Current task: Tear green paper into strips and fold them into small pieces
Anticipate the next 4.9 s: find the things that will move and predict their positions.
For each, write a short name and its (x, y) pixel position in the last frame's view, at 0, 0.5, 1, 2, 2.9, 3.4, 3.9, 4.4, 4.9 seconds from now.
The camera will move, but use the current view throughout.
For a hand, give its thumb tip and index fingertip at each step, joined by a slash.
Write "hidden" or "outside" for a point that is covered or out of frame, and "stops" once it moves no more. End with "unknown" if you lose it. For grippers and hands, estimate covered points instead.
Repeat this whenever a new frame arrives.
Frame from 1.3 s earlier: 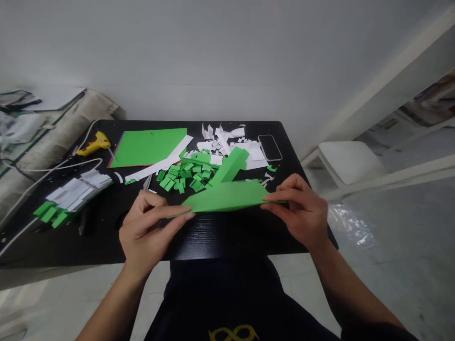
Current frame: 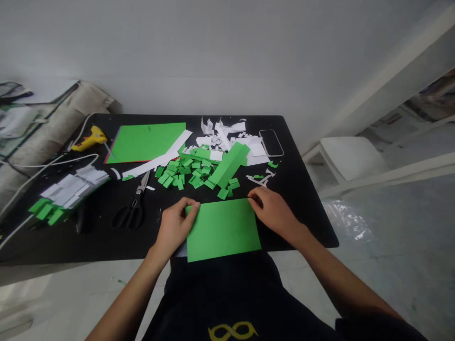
green paper sheet: (223, 229) (213, 238) (218, 235) (221, 237) (228, 237) stops
left hand: (199, 204)/(197, 207) (215, 226)/(221, 218) (208, 225)/(211, 214) (207, 225)/(210, 215) (229, 209)/(225, 214) (214, 206)/(208, 213) (193, 208)/(187, 217) (190, 208)/(183, 219) (188, 206)/(182, 219)
right hand: (252, 200)/(247, 200) (223, 224)/(210, 217) (232, 223)/(223, 212) (225, 206)/(227, 211) (237, 211)/(239, 210) (236, 211)/(241, 211) (236, 211)/(241, 213) (236, 211)/(242, 213) (247, 250)/(240, 230)

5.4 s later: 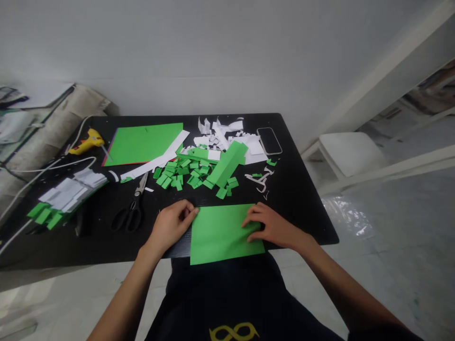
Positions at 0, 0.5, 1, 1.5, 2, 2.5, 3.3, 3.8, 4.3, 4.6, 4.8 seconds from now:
green paper sheet: (225, 233) (226, 234) (230, 201) (225, 206) (226, 198) (230, 239) (233, 241) (229, 242) (227, 253) stops
left hand: (197, 210)/(193, 215) (211, 226)/(214, 220) (196, 199)/(190, 193) (195, 203)/(176, 180) (200, 215)/(196, 198) (186, 230)/(206, 220) (224, 192)/(223, 195) (225, 194)/(224, 200) (224, 192)/(223, 197) stops
right hand: (245, 241)/(242, 231) (244, 227)/(244, 230) (271, 182)/(248, 187) (257, 184)/(264, 169) (251, 203)/(253, 191) (257, 188)/(260, 161) (227, 195)/(228, 198) (228, 196)/(229, 199) (227, 194)/(229, 198) stops

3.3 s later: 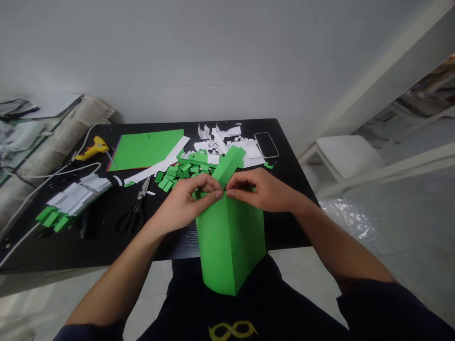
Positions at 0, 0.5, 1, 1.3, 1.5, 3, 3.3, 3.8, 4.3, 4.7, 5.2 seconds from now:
green paper sheet: (231, 239) (227, 240) (226, 250) (225, 252) (226, 254) (225, 244) stops
left hand: (222, 192)/(222, 195) (223, 195)/(222, 200) (222, 193)/(221, 198) (222, 192)/(220, 198) (222, 191)/(219, 197) (215, 226)/(219, 210) (221, 237)/(218, 205) unknown
right hand: (225, 195)/(226, 198) (226, 196)/(227, 200) (225, 194)/(227, 198) (223, 195)/(226, 197) (223, 194)/(226, 196) (230, 220)/(221, 208) (229, 222)/(221, 205) stops

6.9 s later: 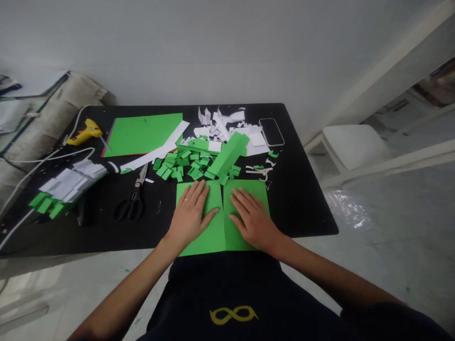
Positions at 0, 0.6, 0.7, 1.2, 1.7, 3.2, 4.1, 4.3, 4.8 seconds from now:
green paper sheet: (223, 218) (224, 212) (224, 212) (201, 213) (198, 214) (206, 215) (239, 221) (239, 222) (241, 225)
green paper half sheet: hidden hidden hidden (248, 211) (248, 210) (261, 218) stops
left hand: (218, 208)/(211, 186) (213, 222)/(210, 195) (212, 223)/(209, 195) (211, 223)/(208, 196) (209, 224)/(206, 196) (193, 232)/(201, 219) (224, 199)/(220, 194) (229, 194)/(219, 204) (234, 196)/(224, 196)
right hand: (231, 215)/(226, 196) (232, 214)/(228, 194) (232, 214)/(227, 193) (232, 214)/(228, 192) (233, 213)/(228, 191) (241, 194)/(227, 191) (221, 204)/(230, 190) (215, 212)/(231, 192) (229, 188)/(233, 180)

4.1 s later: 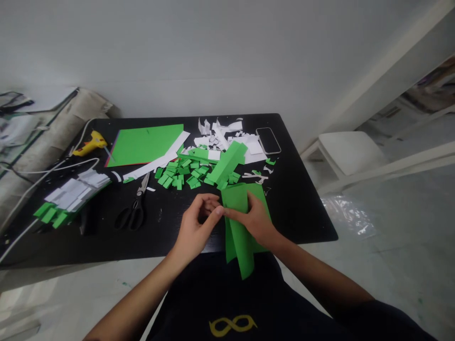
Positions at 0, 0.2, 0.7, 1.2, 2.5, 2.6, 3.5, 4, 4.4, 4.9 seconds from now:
green paper sheet: (238, 227) (238, 228) (240, 231) (244, 234) (251, 241) stops
left hand: (223, 206)/(220, 201) (228, 201)/(218, 211) (232, 203)/(223, 203) (227, 204)/(226, 192) (224, 207)/(226, 201) stops
right hand: (220, 211)/(229, 197) (215, 219)/(230, 199) (227, 196)/(232, 187) (227, 198)/(235, 189) (223, 210)/(227, 196) stops

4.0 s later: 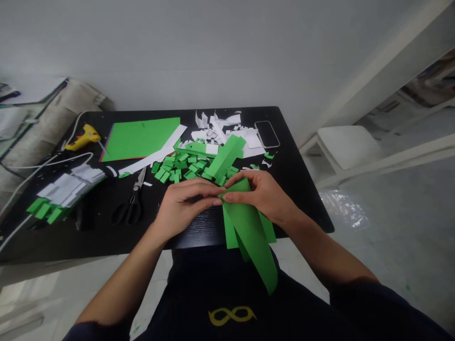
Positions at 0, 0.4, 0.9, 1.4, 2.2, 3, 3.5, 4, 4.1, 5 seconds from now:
green paper sheet: (249, 233) (249, 233) (249, 233) (250, 232) (249, 232) (245, 224) (234, 218) (235, 216) (236, 215) (218, 203)
left hand: (223, 201)/(226, 194) (224, 201)/(225, 195) (224, 201)/(227, 194) (224, 202)/(227, 195) (223, 201)/(226, 194) (213, 191)/(211, 202) (209, 189)/(207, 199) (205, 187)/(205, 198) (205, 187)/(204, 198) (183, 188)/(181, 197)
right hand: (221, 202)/(225, 188) (221, 202)/(225, 189) (222, 201)/(226, 189) (222, 201)/(225, 188) (220, 200)/(227, 185) (228, 183)/(230, 185) (239, 165)/(233, 179) (229, 180)/(230, 188) (228, 183)/(229, 188) (242, 207)/(243, 202)

